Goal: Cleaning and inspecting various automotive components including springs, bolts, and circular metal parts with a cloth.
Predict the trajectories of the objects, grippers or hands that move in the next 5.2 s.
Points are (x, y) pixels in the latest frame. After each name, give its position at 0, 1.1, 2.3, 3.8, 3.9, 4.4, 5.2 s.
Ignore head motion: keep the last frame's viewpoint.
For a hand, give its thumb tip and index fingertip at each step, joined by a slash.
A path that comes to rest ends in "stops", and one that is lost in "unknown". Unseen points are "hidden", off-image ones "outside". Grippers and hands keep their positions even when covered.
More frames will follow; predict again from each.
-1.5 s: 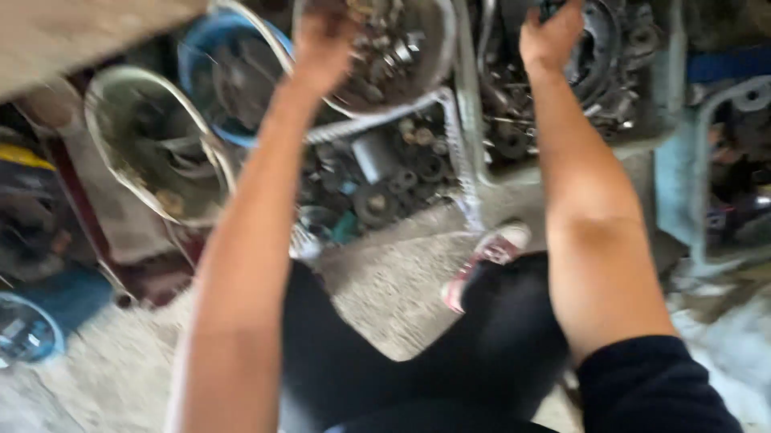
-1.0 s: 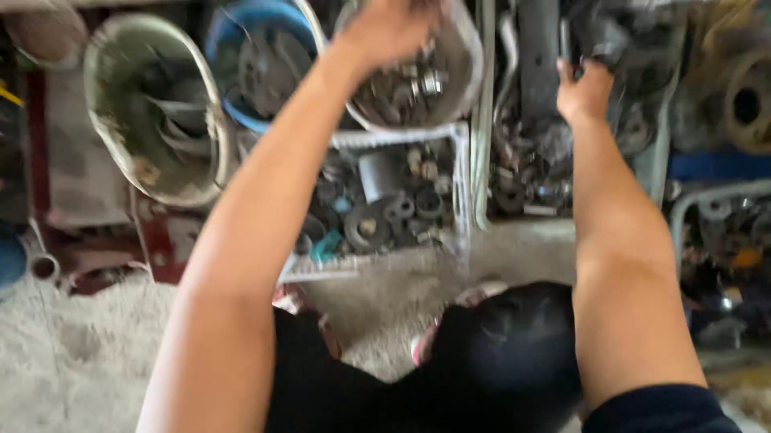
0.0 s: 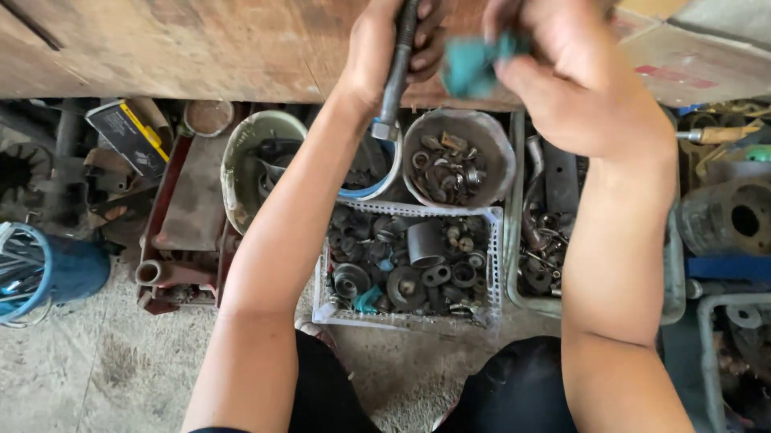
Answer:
teal cloth: (475, 65) (364, 71) (354, 77) (342, 106) (344, 108) (350, 77) (385, 61)
long hex-head bolt: (396, 70) (400, 65) (372, 118) (346, 95) (352, 97) (352, 106) (364, 113)
left hand: outside/(420, 18) outside (355, 122)/(387, 166) (327, 119)/(358, 146) (308, 119)/(356, 124) (291, 128)/(355, 102) (332, 106)/(358, 158)
right hand: (490, 65)/(472, 39) (381, 89)/(374, 69) (384, 81)/(379, 56) (361, 129)/(346, 126) (358, 127)/(344, 119) (359, 106)/(355, 100) (395, 96)/(389, 50)

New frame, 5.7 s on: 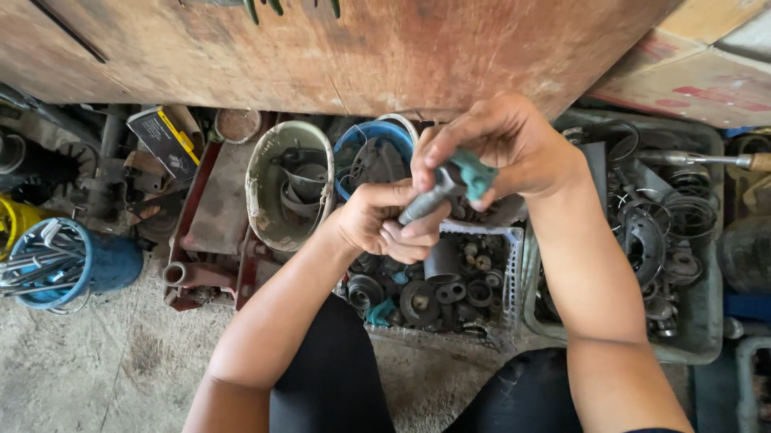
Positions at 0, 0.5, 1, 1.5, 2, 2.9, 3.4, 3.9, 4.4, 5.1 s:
teal cloth: (473, 174) (461, 49) (430, 41) (461, 26) (454, 26) (467, 33) (453, 44) (471, 62) (453, 84) (508, 89)
long hex-head bolt: (428, 201) (429, 117) (408, 91) (437, 72) (439, 84) (432, 55) (439, 103) (463, 67) (443, 65) (512, 42)
left hand: (416, 176)/(399, 227) (404, 124)/(418, 166) (390, 104)/(407, 124) (423, 81)/(440, 109) (437, 90)/(443, 125) (432, 82)/(429, 68) (431, 47)/(433, 25) outside/(462, 8) (439, 5)/(427, 26) (464, 1)/(488, 9)
right hand: (480, 203)/(442, 159) (459, 77)/(435, 50) (429, 58)/(419, 41) (468, 25)/(435, 22) (478, 17)/(435, 26) (450, 40)/(428, 44) (443, 61)/(429, 72) (463, 76)/(450, 107) (436, 111)/(456, 116) (519, 78)/(529, 109)

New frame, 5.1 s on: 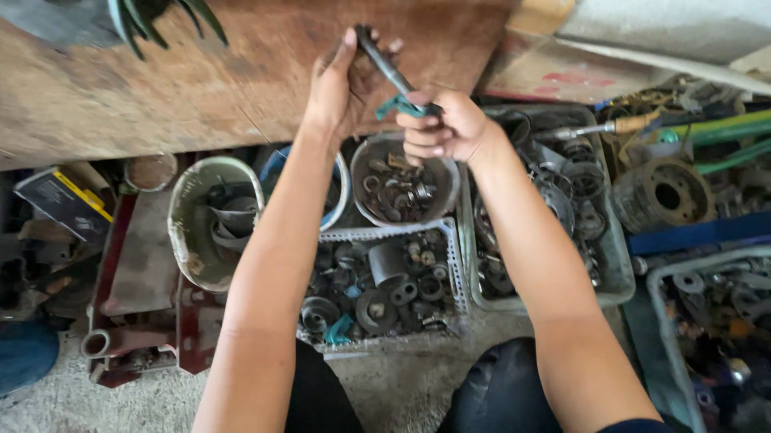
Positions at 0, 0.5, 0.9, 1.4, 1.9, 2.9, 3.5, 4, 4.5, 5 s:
teal cloth: (404, 108) (507, 70) (553, 107) (574, 183) (543, 168) (549, 112) (537, 45) (472, 54) (449, 34) (449, 47)
long hex-head bolt: (388, 70) (467, 104) (533, 147) (529, 218) (527, 235) (519, 233) stops
metal rod with coil spring: hidden hidden hidden hidden hidden (512, 119) (485, 79) (439, 24) (434, 7) (423, 19)
left hand: (345, 33)/(371, 37) (409, 90)/(401, 125) (514, 169)/(490, 191) (530, 239)/(524, 257) (522, 260)/(514, 268) (495, 118)/(493, 130) (493, 104)/(491, 100) (404, 16)/(419, 11) (425, 30)/(431, 0) (430, 30)/(428, 6)
right hand: (411, 96)/(426, 123) (488, 78)/(499, 108) (536, 106)/(539, 134) (571, 182)/(575, 177) (540, 173)/(557, 159) (533, 113)/(541, 122) (509, 50)/(496, 69) (445, 55)/(439, 24) (432, 38)/outside (452, 37)/(449, 2)

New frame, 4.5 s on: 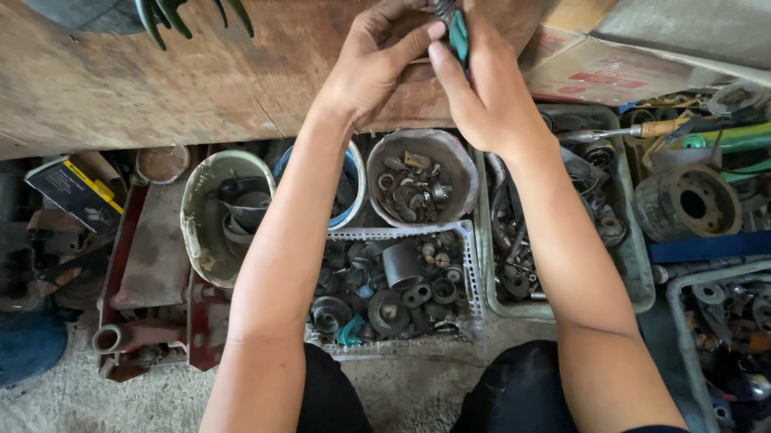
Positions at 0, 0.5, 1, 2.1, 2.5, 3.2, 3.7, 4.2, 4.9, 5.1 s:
teal cloth: (458, 36) (458, 50) (457, 72) (508, 40) (512, 40) (522, 39) hidden hidden (537, 33) (513, 26)
metal rod with coil spring: (443, 8) (432, 20) hidden (463, 83) (504, 45) (506, 57) (483, 44) (500, 33) (502, 53) (488, 28)
left hand: (433, 31)/(441, 1) (439, 32)/(438, 7) (430, 37)/(432, 24) (478, 46)/(464, 22) (498, 45)/(487, 86) (498, 76)/(496, 42) (491, 54)/(488, 23) (501, 44)/(485, 20) (489, 28)/(486, 83) (481, 22)/(485, 56)
right hand: (440, 40)/outside (461, 39)/(459, 3) (451, 54)/(449, 43) (540, 14)/(508, 16) (561, 12)/(534, 17) (547, 11)/(535, 12) (526, 9)/(514, 18) (531, 7)/(515, 15) (563, 20)/(530, 30) (531, 1)/(526, 6)

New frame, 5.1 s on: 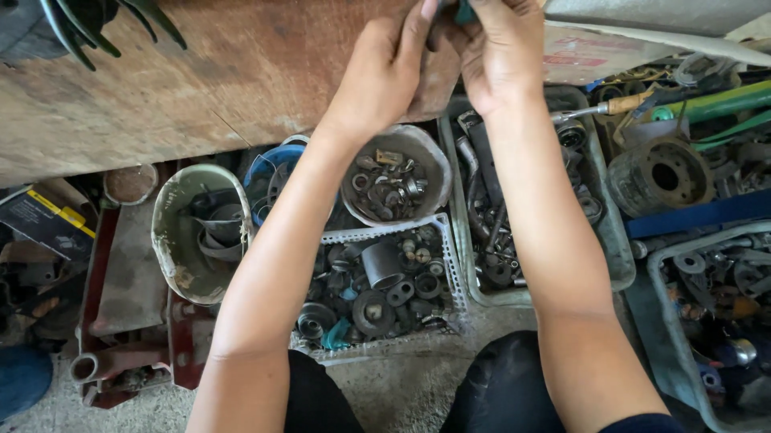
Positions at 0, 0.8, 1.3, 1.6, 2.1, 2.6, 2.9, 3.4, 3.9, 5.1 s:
teal cloth: (465, 12) outside outside outside outside (410, 10) (462, 13) (530, 96) (510, 171) hidden
metal rod with coil spring: (438, 17) outside outside outside (389, 4) (417, 39) (414, 24) (496, 118) (485, 174) hidden
left hand: (428, 11)/(438, 46) outside/(447, 52) (433, 4)/outside (429, 2)/outside outside (395, 22)/outside (405, 16)/outside (496, 131)/(498, 124) (486, 189)/(480, 187) (479, 214)/(468, 206)
right hand: outside outside outside/(471, 7) outside/(476, 19) outside (422, 8)/outside (475, 26)/(473, 5) (532, 88)/(528, 77) (509, 185)/(516, 179) (549, 231)/(565, 203)

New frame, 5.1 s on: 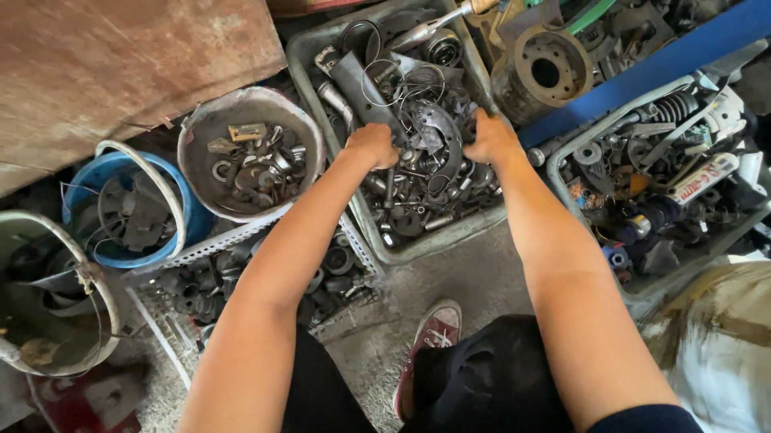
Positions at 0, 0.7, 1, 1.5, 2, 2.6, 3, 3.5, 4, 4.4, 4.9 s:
teal cloth: hidden (450, 33) outside outside outside outside outside outside outside outside outside
round metal bushing: hidden (423, 60) (252, 15) outside (36, 176) outside (55, 45) outside outside outside outside
left hand: (390, 154)/(378, 149) (405, 102)/(378, 32) (302, 60)/outside outside outside/(29, 166) outside/(15, 96) outside/(68, 29) outside outside outside outside
right hand: (467, 148)/(476, 114) (438, 56)/(443, 28) outside outside outside outside (3, 81)/outside (4, 102)/outside outside outside outside

